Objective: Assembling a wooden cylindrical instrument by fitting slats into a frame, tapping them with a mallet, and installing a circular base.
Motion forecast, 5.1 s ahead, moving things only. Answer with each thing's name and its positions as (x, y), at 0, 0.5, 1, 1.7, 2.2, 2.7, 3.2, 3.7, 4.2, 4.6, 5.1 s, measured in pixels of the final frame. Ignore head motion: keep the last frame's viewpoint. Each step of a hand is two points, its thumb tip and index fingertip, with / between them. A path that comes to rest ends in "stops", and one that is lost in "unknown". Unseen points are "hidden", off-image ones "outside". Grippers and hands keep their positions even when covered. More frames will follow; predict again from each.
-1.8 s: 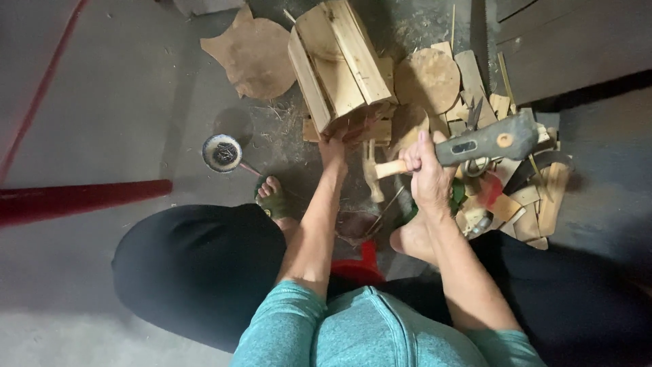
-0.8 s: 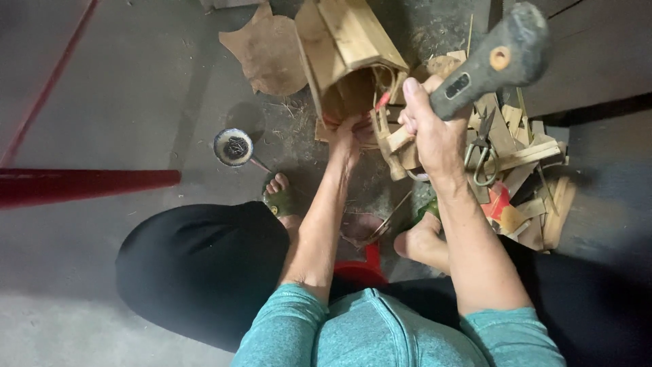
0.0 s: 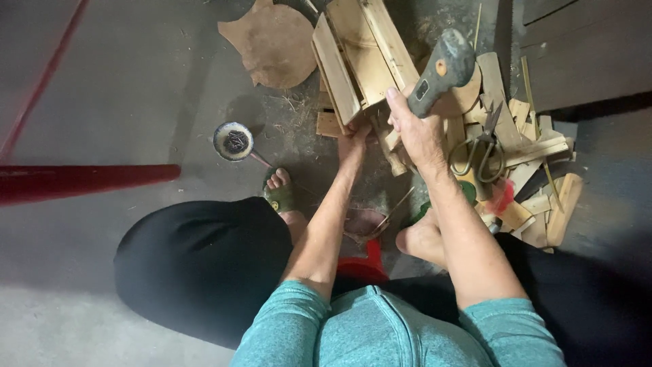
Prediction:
wooden slat cylinder: (364, 59) (372, 74) (363, 77) stops
claw hammer with black grip: (420, 104) (421, 137) (419, 187) (405, 152) (412, 180) (410, 207) (419, 206) (439, 192) (431, 165) (441, 172) (412, 190)
left hand: (375, 124)/(370, 118) (361, 131)/(358, 125) (352, 132)/(337, 130) (354, 130)/(343, 127) (353, 136)/(340, 127) (349, 142)/(335, 140) (353, 140)/(337, 137) (361, 138)/(337, 133) (358, 135)/(338, 134) (360, 137)/(334, 132) (360, 138)/(338, 136)
right hand: (392, 94)/(395, 123) (400, 117)/(398, 138) (394, 171)/(395, 176) (381, 140)/(389, 145) (388, 164)/(397, 168) (394, 192)/(399, 196) (410, 194)/(406, 195) (432, 177)/(427, 180) (411, 152)/(415, 157) (429, 156)/(432, 157) (392, 183)/(395, 182)

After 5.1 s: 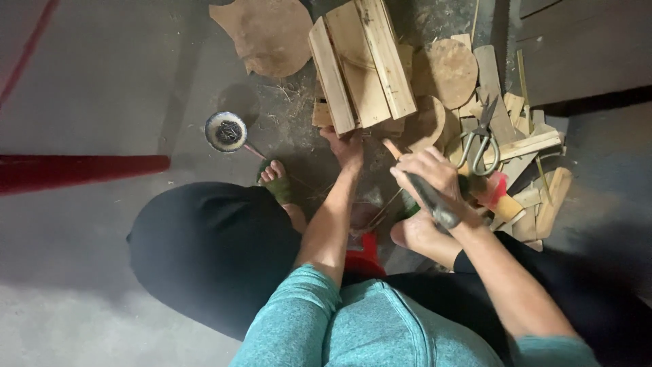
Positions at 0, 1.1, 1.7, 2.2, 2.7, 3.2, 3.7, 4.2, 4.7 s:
claw hammer with black grip: (413, 179) (482, 171) (504, 164) (552, 147) (497, 153) (497, 167) stops
small nail: hidden hidden (384, 145) (383, 154) (381, 162) (380, 171) (384, 165) hidden hidden
left hand: (355, 128)/(332, 126) (356, 124)/(333, 127) (383, 149)/(387, 141) (382, 154)/(384, 139) (360, 167)/(358, 153) (379, 169)/(372, 158) (386, 165)/(379, 153) (370, 141)/(343, 138) (354, 129)/(335, 89)
right hand: (390, 173)/(393, 172) (467, 152)/(473, 155) (492, 151)/(495, 158) (547, 130)/(557, 137) (505, 161)/(511, 167) (411, 162)/(406, 154) (390, 163)/(392, 159) (442, 131)/(440, 124) (410, 120)/(413, 102)

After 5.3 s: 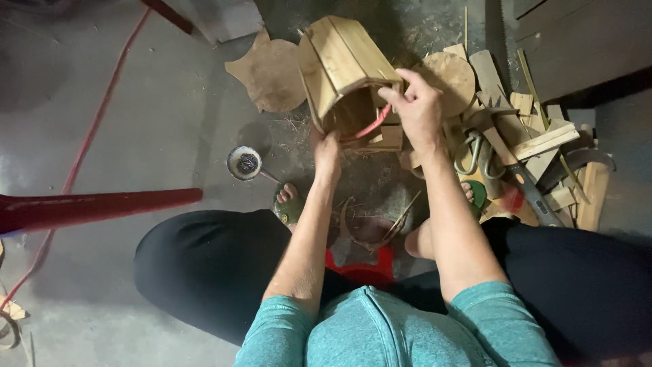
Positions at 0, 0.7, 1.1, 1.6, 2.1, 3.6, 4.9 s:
wooden slat cylinder: (348, 77) (329, 75) (330, 75) (340, 74) (356, 74) (361, 91) (358, 91)
left hand: (338, 133)/(327, 113) (332, 124)/(328, 121) (335, 120)/(322, 113) (339, 124)/(338, 132) (342, 122)/(309, 103) (359, 143)/(341, 136) (384, 172)/(390, 180)
right hand: (388, 90)/(398, 73) (335, 146)/(342, 143) (365, 143)/(364, 148) (379, 128)/(382, 139) (389, 126)/(386, 138) (390, 157)/(391, 155) (387, 158)/(397, 148)

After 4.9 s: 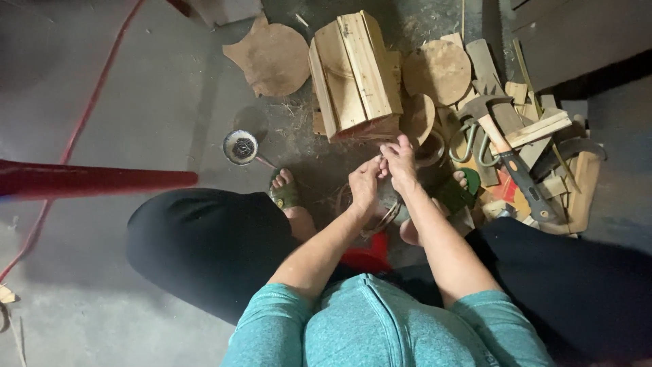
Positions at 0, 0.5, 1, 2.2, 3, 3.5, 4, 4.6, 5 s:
claw hammer with black grip: (508, 156) (508, 156) (508, 156) (508, 156) (510, 152) (496, 152) (457, 161) (413, 189) (400, 187)
left hand: (379, 157)/(385, 166) (370, 147)/(369, 147) (358, 128)/(361, 127) (360, 128)/(357, 127) (362, 132)/(363, 133) (361, 128)/(360, 134) (358, 131)/(359, 136) (353, 132)/(355, 133) (356, 126)/(357, 132)
right hand: (382, 145)/(393, 136) (384, 144)/(389, 138) (383, 151)/(383, 146) (392, 143)/(389, 143) (486, 136)/(496, 126) (476, 138)/(484, 130) (463, 118)/(458, 124) (415, 166)/(405, 164) (388, 160)/(387, 149)

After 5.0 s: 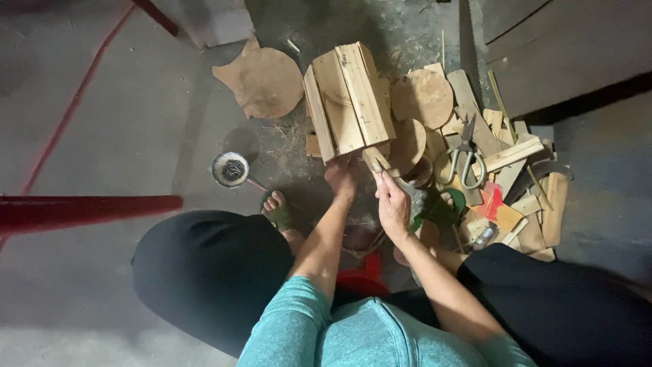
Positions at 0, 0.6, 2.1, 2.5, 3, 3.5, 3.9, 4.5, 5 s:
claw hammer with black grip: (395, 209) (393, 209) (396, 212) (395, 207) (395, 213) (397, 209) (396, 210) (393, 203) (408, 203)
left hand: (350, 149)/(350, 155) (350, 151)/(351, 158) (350, 155)/(350, 165) (351, 156)/(351, 163) (353, 155)/(350, 163) (340, 157)/(340, 157) (342, 147)/(347, 152) (354, 161)/(362, 148) (353, 154)/(353, 154)
right hand: (383, 183)/(380, 172) (377, 183)/(377, 173) (381, 182)/(379, 169) (383, 184)/(382, 170) (384, 185)/(382, 173) (385, 186)/(386, 172) (384, 183)/(382, 170) (379, 180)/(377, 171) (396, 182)/(394, 171)

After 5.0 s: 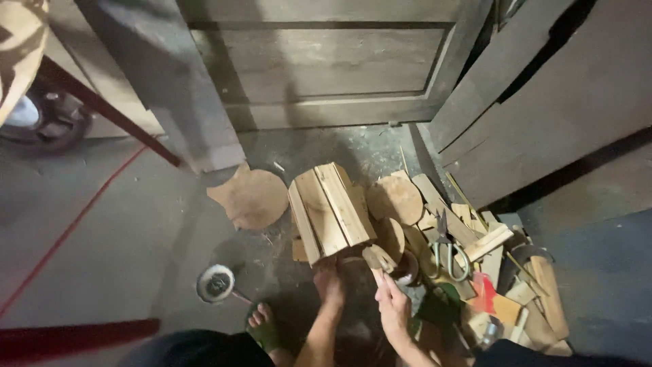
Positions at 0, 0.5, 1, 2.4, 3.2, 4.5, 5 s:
claw hammer with black grip: (394, 304) (384, 304) (382, 306) (382, 301) (389, 296) (388, 294) (416, 277)
left hand: (335, 257)/(335, 257) (334, 258)/(335, 258) (338, 276)/(330, 264) (325, 259)/(322, 251) (317, 266)/(318, 261) (332, 271)/(333, 272) (319, 255)/(315, 249)
right hand: (379, 283)/(376, 271) (372, 281)/(365, 279) (367, 278)/(367, 268) (368, 287)/(367, 274) (376, 279)/(371, 264) (379, 283)/(371, 273) (418, 263)/(404, 271)

